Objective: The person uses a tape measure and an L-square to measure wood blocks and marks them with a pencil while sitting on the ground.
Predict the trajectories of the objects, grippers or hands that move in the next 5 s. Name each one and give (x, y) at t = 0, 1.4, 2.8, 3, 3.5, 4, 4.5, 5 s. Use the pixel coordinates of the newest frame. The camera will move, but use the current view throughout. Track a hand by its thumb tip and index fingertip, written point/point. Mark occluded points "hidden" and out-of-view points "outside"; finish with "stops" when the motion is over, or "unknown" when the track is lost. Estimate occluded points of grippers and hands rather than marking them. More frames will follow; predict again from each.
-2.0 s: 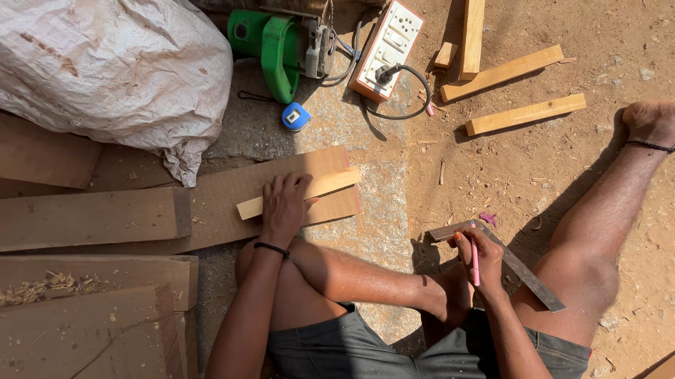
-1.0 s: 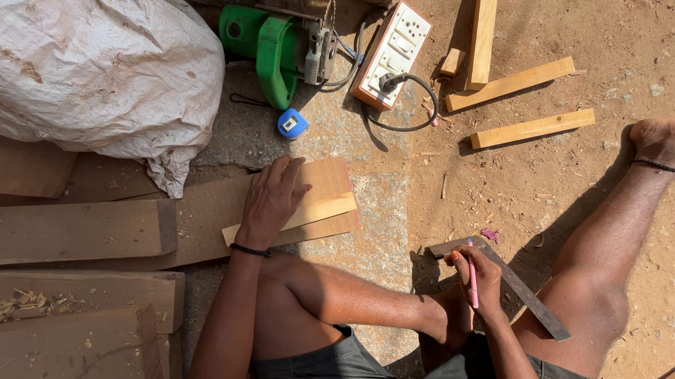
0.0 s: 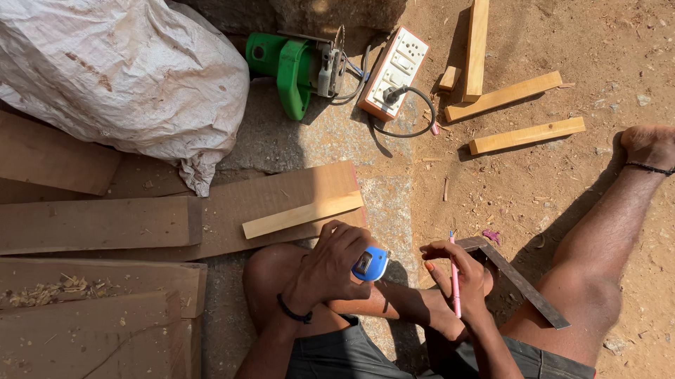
blue and white tape measure: (369, 263) (360, 292) (294, 253) (292, 253) (291, 251) (277, 259) stops
pink pencil: (456, 279) (430, 327) (382, 216) (377, 218) (367, 220) (369, 222) (396, 215) (425, 226)
left hand: (367, 285)/(372, 246) (371, 296)/(365, 278) (301, 230)/(295, 236) (297, 229)/(294, 235) (296, 229)/(292, 233) (285, 234)/(276, 242) stops
right hand: (426, 262)/(432, 243) (404, 314)/(412, 304) (360, 209)/(368, 202) (356, 210)/(362, 197) (346, 226)/(350, 203) (347, 227)/(355, 205) (372, 211)/(379, 190) (390, 208)/(385, 209)

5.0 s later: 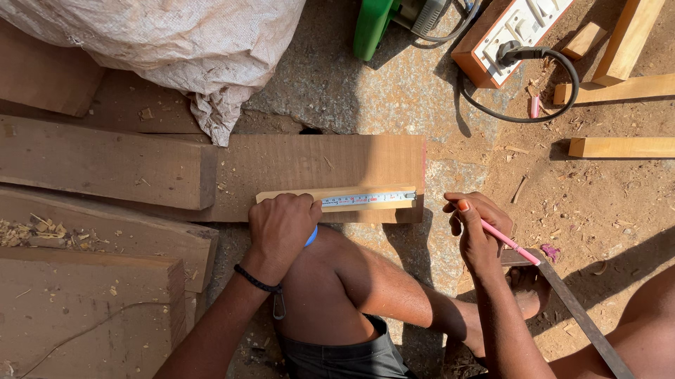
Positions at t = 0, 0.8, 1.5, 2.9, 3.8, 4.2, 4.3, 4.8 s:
pink pencil: (501, 237) (443, 227) (451, 221) (451, 220) stops
right hand: (460, 203)/(449, 198) (406, 214)/(404, 203) (413, 208)/(409, 203) (410, 204)/(407, 204) stops

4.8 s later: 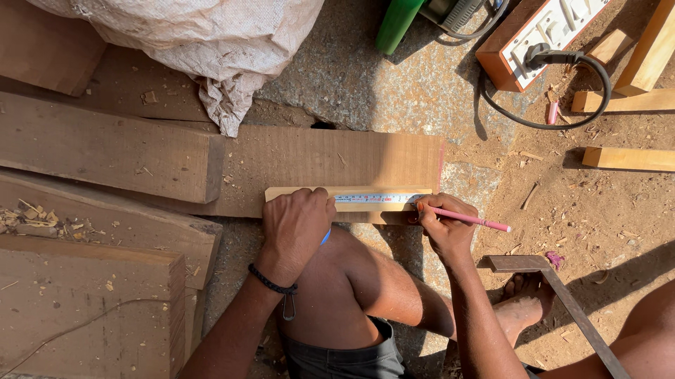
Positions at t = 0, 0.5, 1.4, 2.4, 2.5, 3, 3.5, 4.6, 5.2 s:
light wooden block: (349, 199) (349, 199) (402, 178) (381, 176) (377, 183) (326, 193) stops
blue and white tape measure: (324, 236) (316, 237) (295, 323) (297, 322) (302, 317) (324, 234) (347, 225) (301, 220) (298, 216)
pink pencil: (464, 218) (500, 234) (399, 218) (422, 180) (420, 187) (545, 216) (504, 202) (450, 216) (414, 204)
left hand: (331, 199)/(316, 207) (332, 202)/(318, 209) (279, 292)/(296, 294) (292, 288)/(303, 292) (304, 283)/(305, 288) (344, 203)/(343, 198) (366, 196)/(352, 201) (316, 187)/(301, 188) (311, 186)/(296, 184)
right hand: (422, 204)/(419, 206) (475, 209)/(462, 193) (379, 208)/(413, 204) (412, 182)/(413, 166) (408, 184)/(406, 164) (529, 192)/(531, 171) (487, 179)/(483, 159) (422, 201)/(434, 183) (386, 209)/(396, 178)

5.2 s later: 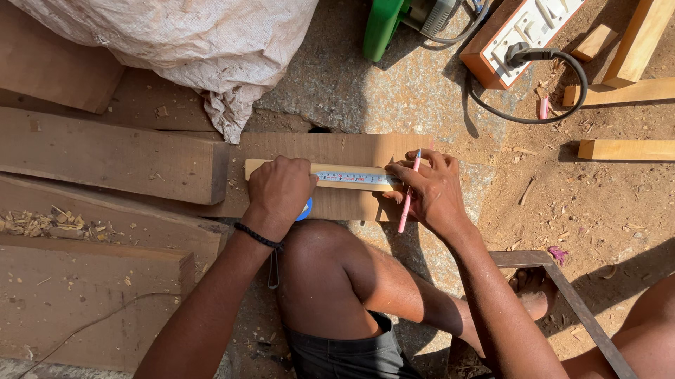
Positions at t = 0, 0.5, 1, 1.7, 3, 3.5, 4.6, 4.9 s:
blue and white tape measure: (303, 208) (301, 217) (303, 217) (303, 222) (307, 223) stops
pink pencil: (409, 193) (411, 198) (459, 208) (425, 216) (431, 216) (431, 215) (434, 210) (434, 209)
left hand: (314, 180)/(300, 179) (314, 186)/(300, 186) (316, 188)/(302, 185) (316, 191)/(303, 189) stops
right hand: (382, 197)/(391, 169) (382, 204)/(392, 173) (446, 198)/(448, 161) (400, 201)/(398, 188) (396, 201)/(395, 199) stops

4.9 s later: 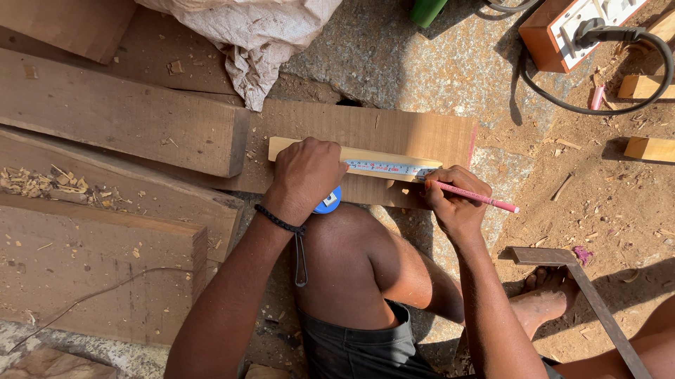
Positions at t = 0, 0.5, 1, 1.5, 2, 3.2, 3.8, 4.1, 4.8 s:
light wooden block: (355, 161) (355, 161) (355, 161) (355, 161) (355, 161) (355, 161) (355, 161) (355, 161) (395, 163)
blue and white tape measure: (328, 199) (328, 199) (328, 199) (329, 199) (330, 198) (446, 308) (525, 238) stops
pink pencil: (471, 196) (473, 194) (473, 193) (475, 192) (476, 191) outside (586, 339) (602, 311) (612, 312)
metal L-square: (597, 302) (597, 302) (597, 302) (597, 302) (597, 302) (597, 302) (589, 301) (591, 278) (626, 246)
left hand: (344, 167)/(328, 161) (344, 167)/(328, 161) (344, 165)/(329, 161) (344, 166)/(329, 160) (345, 165)/(330, 161) (496, 334)/(509, 273) (481, 311)/(484, 285) (464, 279)/(477, 247) (405, 180)/(409, 154)
right hand: (428, 179)/(429, 179) (429, 178)/(429, 178) (429, 176)/(430, 179) (431, 177)/(430, 177) (430, 177)/(431, 178) (671, 345)/(658, 330) (568, 332)/(604, 315) (614, 309)/(615, 294) (589, 281)/(595, 274)

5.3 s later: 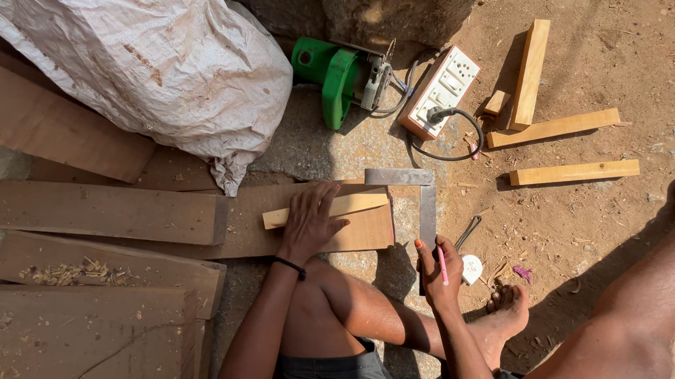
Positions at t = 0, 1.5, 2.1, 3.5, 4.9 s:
pink pencil: (442, 263) (420, 240) (391, 204) (397, 204) (397, 204)
metal L-square: (427, 211) (365, 219) stops
left hand: (348, 220)/(333, 184) (339, 205)/(341, 177) (331, 196)/(338, 178) stops
right hand: (419, 243)/(425, 240) (411, 215)/(416, 203) (381, 212)/(370, 182) (385, 210)/(372, 182) (379, 208)/(374, 184)

